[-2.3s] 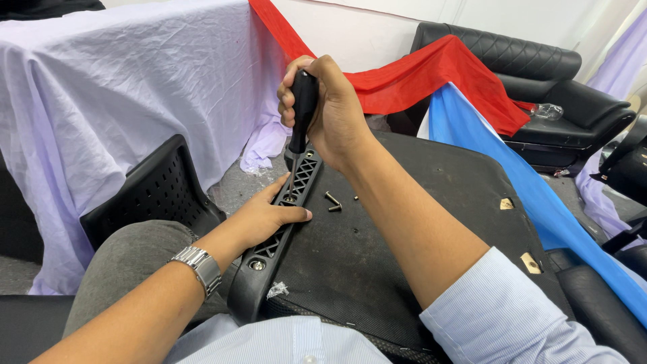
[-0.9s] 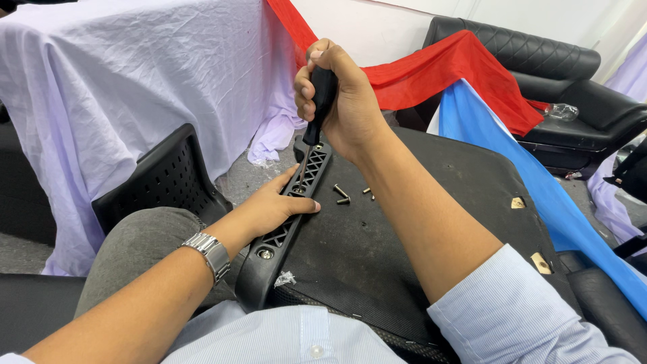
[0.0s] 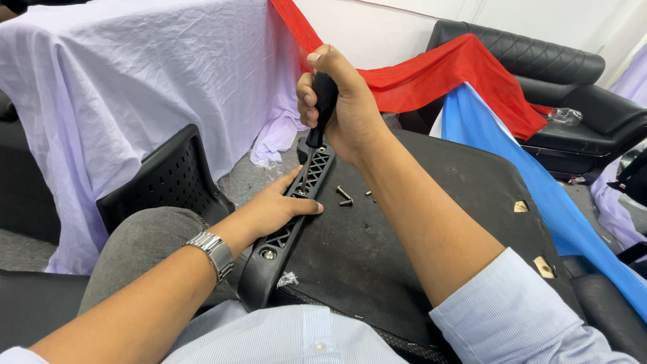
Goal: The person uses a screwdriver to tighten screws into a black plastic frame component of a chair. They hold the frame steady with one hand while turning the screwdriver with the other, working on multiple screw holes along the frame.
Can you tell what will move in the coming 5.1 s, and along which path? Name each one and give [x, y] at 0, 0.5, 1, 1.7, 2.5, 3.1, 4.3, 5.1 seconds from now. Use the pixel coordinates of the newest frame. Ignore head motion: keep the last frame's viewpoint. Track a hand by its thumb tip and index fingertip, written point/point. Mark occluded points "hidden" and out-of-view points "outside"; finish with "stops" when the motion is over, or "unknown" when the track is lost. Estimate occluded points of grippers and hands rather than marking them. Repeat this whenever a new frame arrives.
right hand: [314, 51]/[318, 68] [329, 53]/[311, 79] [323, 52]/[316, 68] [315, 52]/[299, 82] [323, 50]/[309, 86] [320, 50]/[312, 76] [329, 53]/[312, 78] [330, 51]/[304, 76]

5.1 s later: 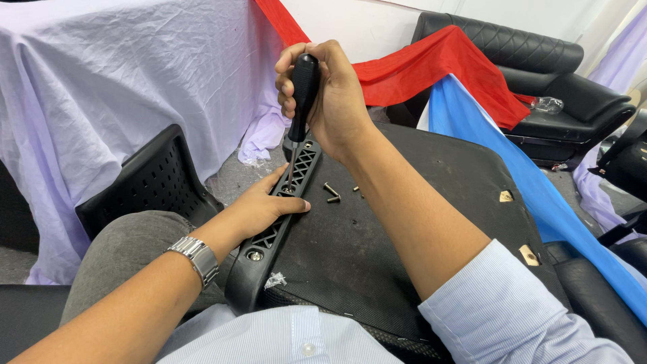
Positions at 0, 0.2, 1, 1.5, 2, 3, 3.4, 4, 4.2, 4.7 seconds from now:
right hand: [312, 45]/[286, 71] [307, 47]/[291, 72] [306, 47]/[283, 71] [296, 47]/[290, 67] [300, 44]/[281, 74] [306, 46]/[291, 77] [295, 48]/[290, 71] [303, 41]/[279, 73] [301, 42]/[285, 70] [292, 47]/[299, 66]

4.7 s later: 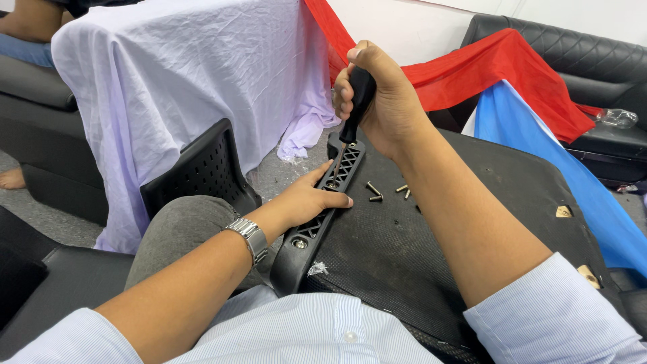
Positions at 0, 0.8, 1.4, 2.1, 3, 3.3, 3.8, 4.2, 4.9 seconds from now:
right hand: [354, 49]/[357, 67] [356, 50]/[344, 66] [368, 48]/[343, 76] [367, 46]/[351, 67] [358, 47]/[351, 69] [368, 46]/[342, 80] [356, 51]/[351, 65] [367, 45]/[343, 70] [358, 45]/[353, 62]

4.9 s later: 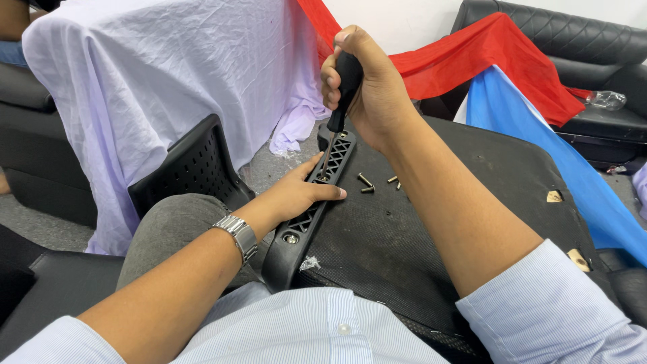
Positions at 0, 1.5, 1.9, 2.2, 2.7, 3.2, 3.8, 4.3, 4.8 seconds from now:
right hand: [343, 32]/[339, 50] [347, 32]/[327, 66] [343, 35]/[323, 63] [337, 32]/[323, 56] [342, 32]/[323, 60] [352, 30]/[334, 58] [335, 34]/[322, 69] [354, 29]/[329, 66] [338, 32]/[332, 60]

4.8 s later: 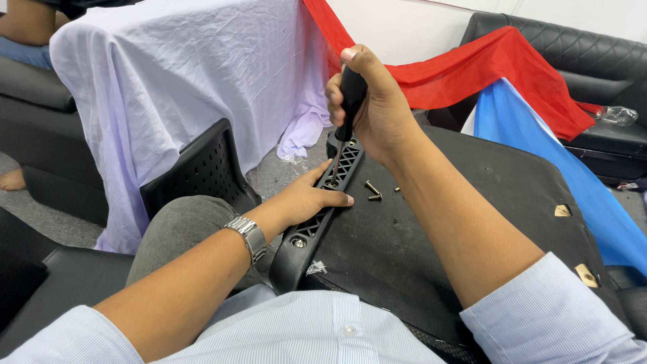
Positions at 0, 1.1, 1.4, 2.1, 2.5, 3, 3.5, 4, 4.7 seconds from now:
right hand: [351, 47]/[344, 73] [355, 52]/[345, 82] [360, 44]/[353, 74] [353, 49]/[346, 75] [373, 44]/[359, 77] [353, 50]/[337, 87] [359, 42]/[334, 80] [354, 51]/[335, 76] [365, 48]/[343, 76]

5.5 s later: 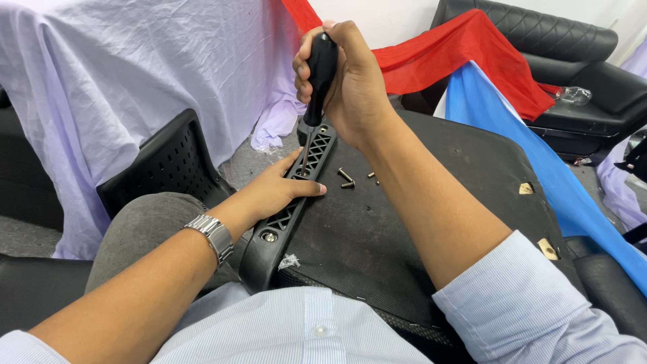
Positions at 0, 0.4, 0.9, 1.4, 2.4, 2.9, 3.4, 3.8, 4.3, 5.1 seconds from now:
black-handled screwdriver: [318, 84] [320, 89] [316, 81] [322, 85] [336, 84] [332, 85] [325, 80] [323, 85] [336, 82] [328, 79]
left hand: [321, 191]/[301, 150] [321, 191]/[301, 151] [320, 189]/[305, 150] [322, 189]/[303, 149] [323, 190]/[304, 149] [323, 190]/[304, 148] [322, 190]/[302, 148] [322, 189]/[303, 148] [325, 189]/[304, 148] [321, 166]/[317, 138]
right hand: [333, 22]/[306, 58] [324, 26]/[313, 44] [329, 23]/[305, 53] [319, 22]/[317, 44] [344, 29]/[335, 52] [339, 29]/[329, 50] [343, 25]/[314, 51] [327, 27]/[322, 48] [345, 23]/[328, 49] [340, 14]/[320, 53]

